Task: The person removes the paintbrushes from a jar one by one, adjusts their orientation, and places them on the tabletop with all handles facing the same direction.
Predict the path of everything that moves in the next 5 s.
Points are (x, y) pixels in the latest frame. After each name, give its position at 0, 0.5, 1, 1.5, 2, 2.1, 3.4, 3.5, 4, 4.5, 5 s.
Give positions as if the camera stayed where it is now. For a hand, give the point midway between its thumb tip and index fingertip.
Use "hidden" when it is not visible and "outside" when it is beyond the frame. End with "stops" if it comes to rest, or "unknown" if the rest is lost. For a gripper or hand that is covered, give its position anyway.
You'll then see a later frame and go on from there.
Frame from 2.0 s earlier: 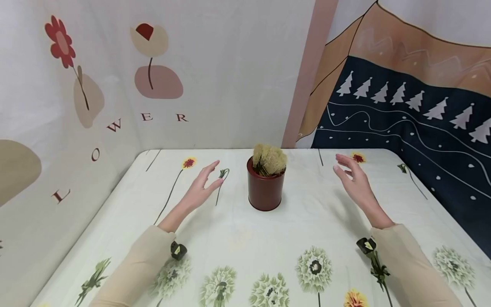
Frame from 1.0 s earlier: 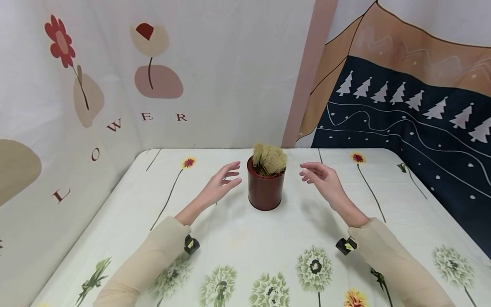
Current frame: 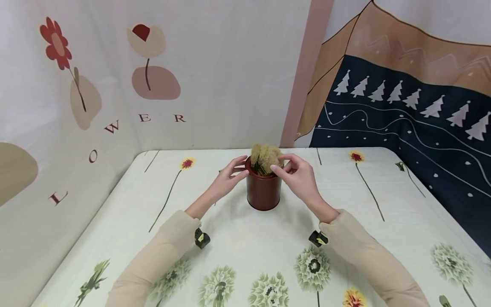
small orange-handled paintbrush: hidden (267, 166) (267, 165) (268, 164) (275, 157) (278, 153) (304, 180) (304, 182) (302, 191) (297, 193) (295, 195)
right hand: (268, 163) (269, 162) (270, 160) (276, 151) (293, 135) (296, 133) (305, 146) (302, 149) (297, 160) (292, 165) (289, 169)

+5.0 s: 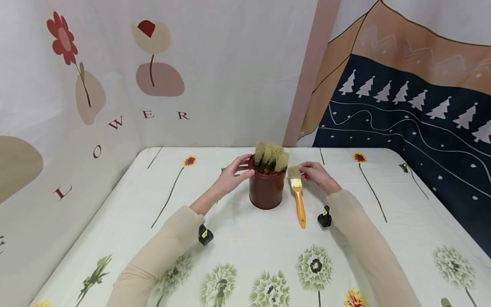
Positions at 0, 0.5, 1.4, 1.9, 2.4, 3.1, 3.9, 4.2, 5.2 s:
right hand: (292, 168) (292, 171) (296, 167) (294, 166) (289, 167) (279, 164) (279, 159) (278, 158) (285, 157)

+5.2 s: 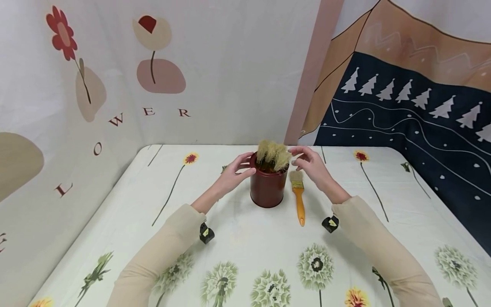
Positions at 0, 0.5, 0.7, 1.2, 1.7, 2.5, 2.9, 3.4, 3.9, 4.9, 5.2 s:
medium orange-handled paintbrush: hidden hidden hidden hidden hidden hidden hidden (274, 155) (272, 151) (294, 132) (305, 126)
right hand: (287, 156) (274, 161) (273, 161) (273, 160) (272, 158) (277, 138) (272, 143) (271, 147) (275, 136) (308, 108) (325, 100)

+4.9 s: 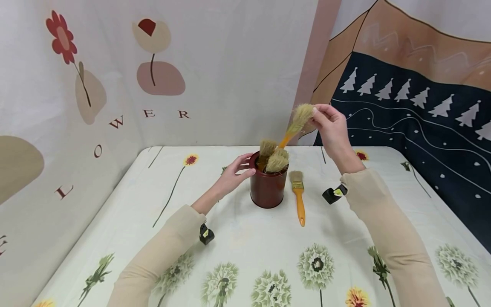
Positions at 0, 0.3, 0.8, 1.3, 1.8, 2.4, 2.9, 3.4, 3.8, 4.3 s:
medium orange-handled paintbrush: (292, 132) (303, 126) (320, 134) (320, 160) (321, 177) (319, 190) (318, 194) stops
right hand: (306, 109) (323, 100) (335, 105) (322, 130) (321, 149) (315, 163) (315, 169) (315, 174) (314, 169) (303, 154)

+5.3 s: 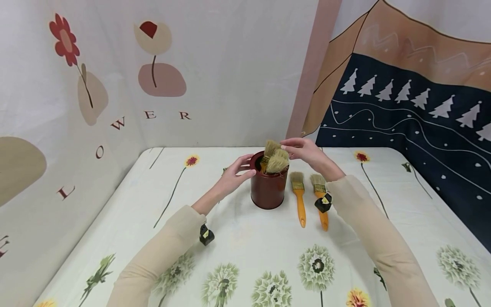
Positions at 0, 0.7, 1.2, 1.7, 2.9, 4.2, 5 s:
wide orange-handled paintbrush: (266, 160) (267, 160) (271, 153) (278, 148) (303, 127) (328, 155) (345, 179)
right hand: (275, 145) (275, 145) (281, 135) (290, 128) (325, 108) (338, 125) (341, 147)

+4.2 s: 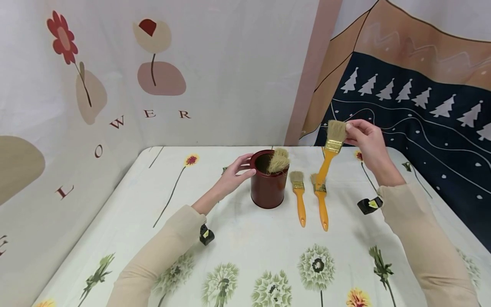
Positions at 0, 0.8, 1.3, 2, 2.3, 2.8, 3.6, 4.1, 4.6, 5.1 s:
wide orange-handled paintbrush: (329, 154) (345, 178) (349, 187) (347, 194) (345, 197) (345, 200) (345, 201) (345, 201) hidden hidden
right hand: (339, 124) (341, 146) (343, 157) (340, 168) (340, 171) (339, 175) (331, 163) (307, 159) (288, 156) (278, 155)

